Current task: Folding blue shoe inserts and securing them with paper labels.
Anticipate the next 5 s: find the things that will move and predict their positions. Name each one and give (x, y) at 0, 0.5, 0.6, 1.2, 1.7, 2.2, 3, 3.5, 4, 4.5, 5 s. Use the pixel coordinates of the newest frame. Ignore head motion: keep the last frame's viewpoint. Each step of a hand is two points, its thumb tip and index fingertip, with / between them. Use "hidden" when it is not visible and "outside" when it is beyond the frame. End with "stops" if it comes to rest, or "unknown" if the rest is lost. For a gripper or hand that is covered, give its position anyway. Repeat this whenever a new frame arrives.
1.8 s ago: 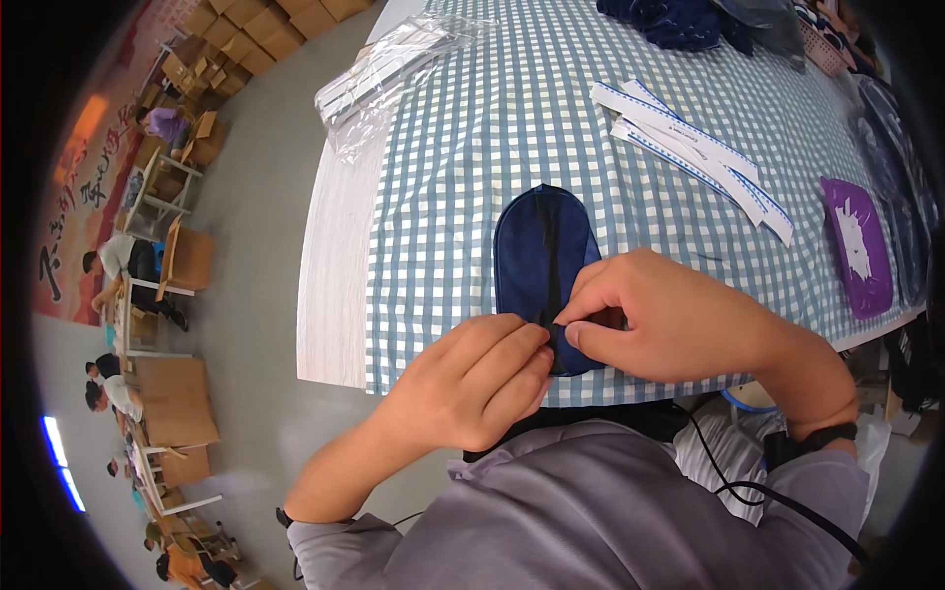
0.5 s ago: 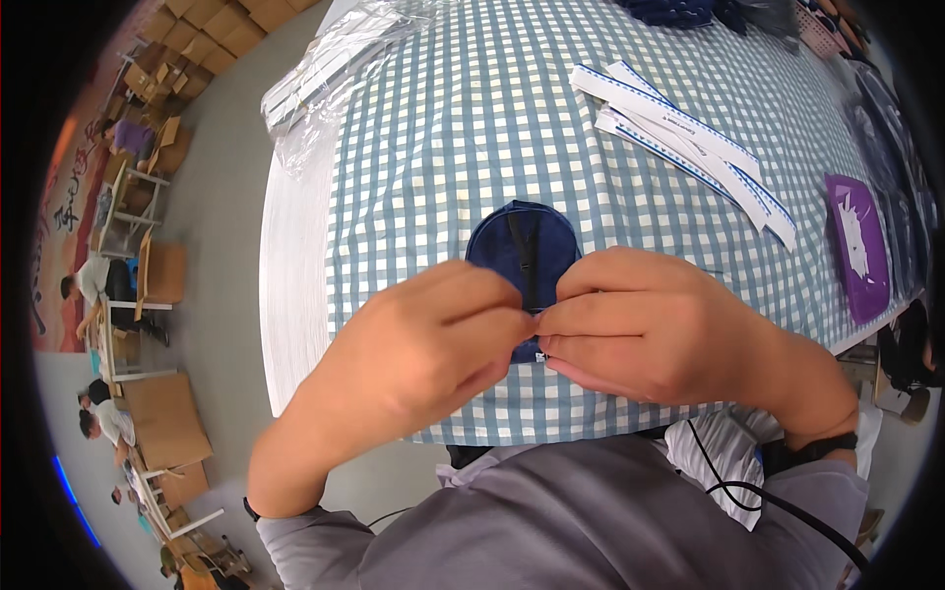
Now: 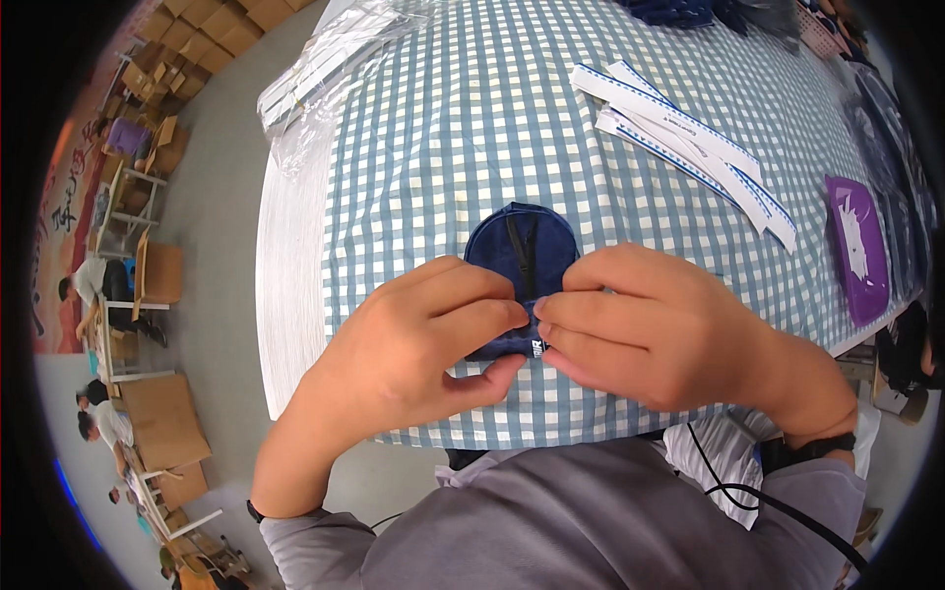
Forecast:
navy blue fabric insert: (523, 283) (530, 286) (529, 283) (531, 287) (535, 279) (529, 273) (534, 289) (543, 286) (535, 280) (538, 284) (531, 280)
left hand: (496, 361)/(512, 321) (490, 327)/(504, 285) (485, 322)/(501, 283) (491, 328)/(508, 290) (497, 312)/(514, 278) (498, 288)/(510, 260) (501, 319)/(521, 276) (493, 322)/(523, 298) (493, 318)/(522, 289) (493, 323)/(521, 294) (497, 313)/(522, 267)
right hand: (567, 349)/(567, 335) (562, 316)/(549, 292) (558, 310)/(550, 286) (554, 304)/(551, 284) (557, 293)/(544, 274) (555, 292)/(543, 261) (560, 292)/(549, 277) (561, 277)/(549, 268) (559, 289)/(548, 267) (557, 310)/(551, 278) (558, 289)/(545, 257)

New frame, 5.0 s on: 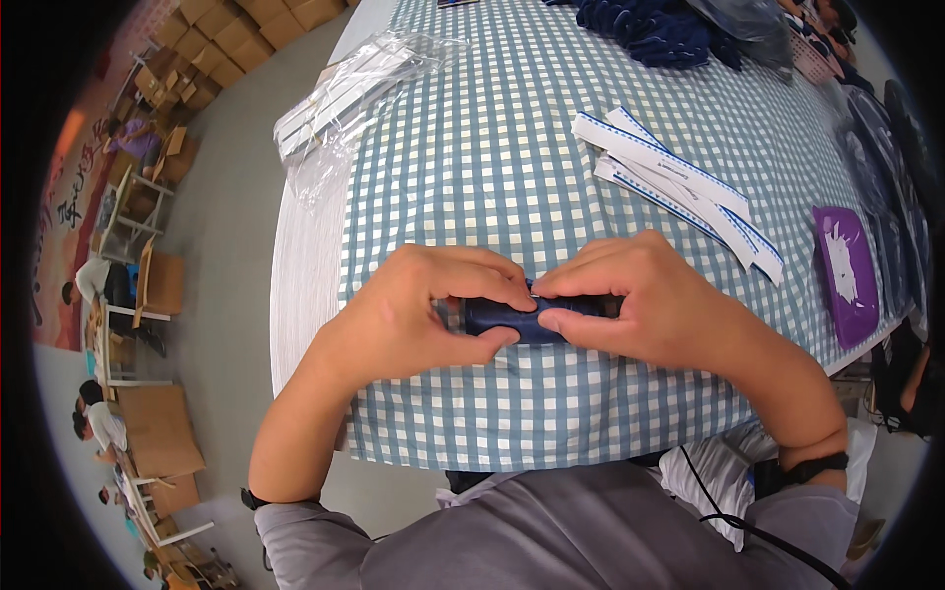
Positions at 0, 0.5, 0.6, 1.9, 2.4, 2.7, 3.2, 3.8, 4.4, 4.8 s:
navy blue fabric insert: (532, 317) (542, 311) (540, 309) (532, 273) (539, 309) (545, 320) (567, 333) (552, 329) (559, 349) (598, 295)
left hand: (499, 346)/(523, 306) (502, 344)/(521, 325) (504, 343)/(523, 323) (495, 297)/(517, 242) (496, 346)/(517, 273) (492, 355)/(533, 299) (533, 367)/(545, 340) (533, 368)/(533, 306) (539, 374)/(540, 332) (575, 326)/(572, 265)
right hand: (555, 326)/(544, 296) (550, 310)/(541, 291) (549, 311)/(543, 292) (559, 296)/(546, 248) (577, 333)/(553, 278) (576, 332)/(551, 290) (578, 322)/(552, 316) (573, 360)/(557, 315) (573, 369)/(565, 331) (630, 315)/(609, 265)

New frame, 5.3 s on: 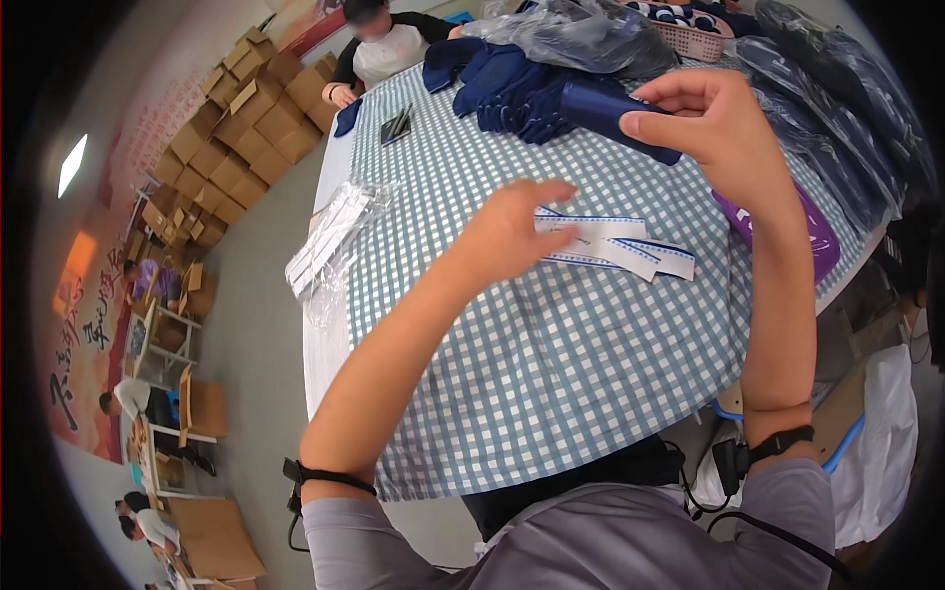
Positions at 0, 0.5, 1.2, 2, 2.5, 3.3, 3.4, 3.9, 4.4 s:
navy blue fabric insert: (617, 118) (600, 118) (489, 236) (477, 307) (486, 307) (490, 317) (491, 314) (484, 314) (481, 311)
white paper label with blue trim: (591, 230) (601, 251) (397, 214) (409, 303) (512, 350) (477, 350) stops
left hand: (556, 218)/(562, 195) (540, 225)/(555, 209) (343, 195)/(355, 205) (380, 298)/(451, 273) (461, 342)/(466, 294) (462, 336)/(450, 298) (468, 345)/(450, 286) (471, 368)/(428, 263) (455, 322)/(457, 271)
right hand: (622, 127)/(629, 102) (608, 125)/(618, 105) (503, 235)/(487, 215) (494, 320)/(479, 275) (500, 329)/(487, 282) (502, 321)/(492, 293) (501, 316)/(492, 290) (494, 319)/(506, 250) (486, 325)/(503, 200)

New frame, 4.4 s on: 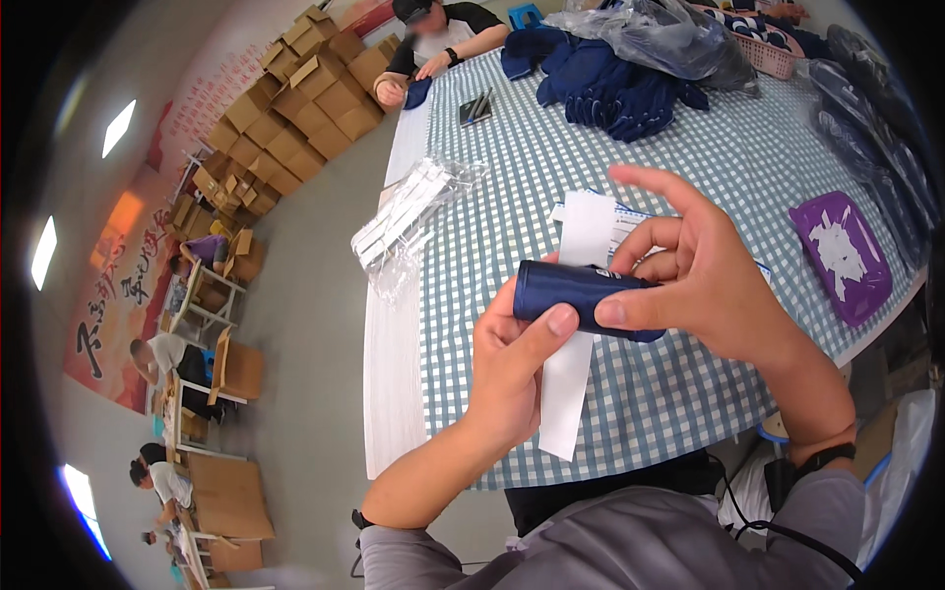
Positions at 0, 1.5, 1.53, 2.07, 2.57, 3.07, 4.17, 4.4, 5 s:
navy blue fabric insert: (588, 301) (598, 311) (597, 312) (600, 309) (600, 314) (597, 315) (592, 306) (592, 303) (616, 310)
white paper label with blue trim: (571, 336) (594, 347) (595, 348) (599, 344) (598, 351) (592, 360) (590, 352) (589, 351) (613, 324)
left hand: (565, 309)/(557, 258) (585, 324)/(577, 289) (585, 325)/(577, 290) (589, 318)/(580, 288) (588, 321)/(580, 289) (585, 327)/(573, 285) (568, 310)/(575, 282) (569, 304)/(575, 276) (597, 329)/(594, 281)
right hand: (603, 314)/(614, 192) (602, 316)/(634, 179) (601, 316)/(633, 181) (602, 308)/(627, 184) (599, 317)/(614, 201) (600, 325)/(585, 275) (606, 339)/(576, 302) (608, 336)/(574, 293) (596, 408)/(598, 387)

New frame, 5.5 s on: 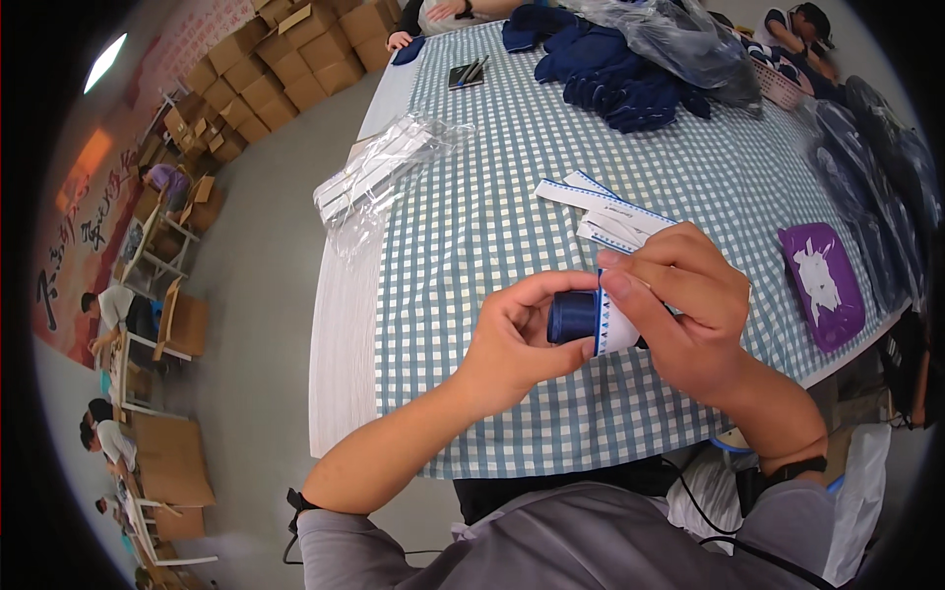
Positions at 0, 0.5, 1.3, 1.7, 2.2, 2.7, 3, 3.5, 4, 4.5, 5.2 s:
navy blue fabric insert: (608, 319) (606, 327) (608, 324) (604, 324) (602, 332) (579, 347) (533, 331) (524, 327) (544, 334) (565, 341) (588, 345)
white paper label with blue trim: (616, 322) (616, 324) (618, 322) (612, 322) (612, 336) (590, 347) (547, 344) (559, 344) (571, 343) (582, 343) (601, 347)
left hand: (587, 356)/(592, 282) (575, 370)/(595, 296) (579, 371)/(586, 292) (571, 368)/(575, 299) (591, 400)/(575, 296) (575, 377)/(557, 309) (539, 345)/(520, 288) (531, 342)/(511, 288) (544, 346)/(519, 293) (582, 371)/(569, 306) (598, 381)/(583, 305)
right hand: (606, 286)/(603, 266) (603, 287)/(596, 270) (601, 277)/(600, 274) (594, 279)/(594, 289) (595, 306)/(590, 294) (582, 327)/(570, 303) (557, 304)/(555, 316) (555, 306)/(556, 326) (553, 309)/(548, 324) (597, 328)/(575, 305) (596, 320)/(582, 302)

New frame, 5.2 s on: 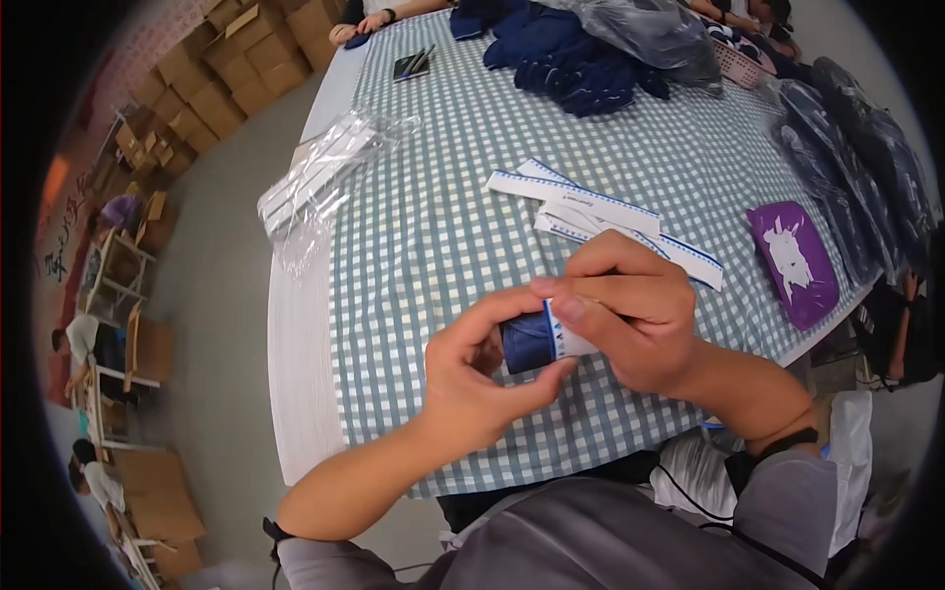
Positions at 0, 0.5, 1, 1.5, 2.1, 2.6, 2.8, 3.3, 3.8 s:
navy blue fabric insert: (555, 333) (556, 317) (548, 321) (543, 326) (506, 307) (489, 302) (481, 299) (505, 276) (521, 271)
white paper label with blue trim: (570, 335) (570, 318) (560, 324) (556, 329) (523, 293) (502, 285) (503, 271) (481, 272) hidden
left hand: (569, 371)/(547, 289) (563, 365)/(538, 286) (555, 366)/(540, 287) (552, 370)/(536, 294) (534, 334)/(507, 271) (510, 316)/(488, 270) (500, 307)/(475, 264) (484, 300)/(466, 264) (490, 296)/(476, 265)
right hand: (562, 306)/(545, 286) (552, 291)/(537, 271) (544, 298)/(528, 271) (539, 305)/(526, 270) (542, 327)/(530, 299) (533, 333)/(508, 308) (529, 328)/(504, 297) (711, 167)/(708, 160) (575, 203)/(572, 171)

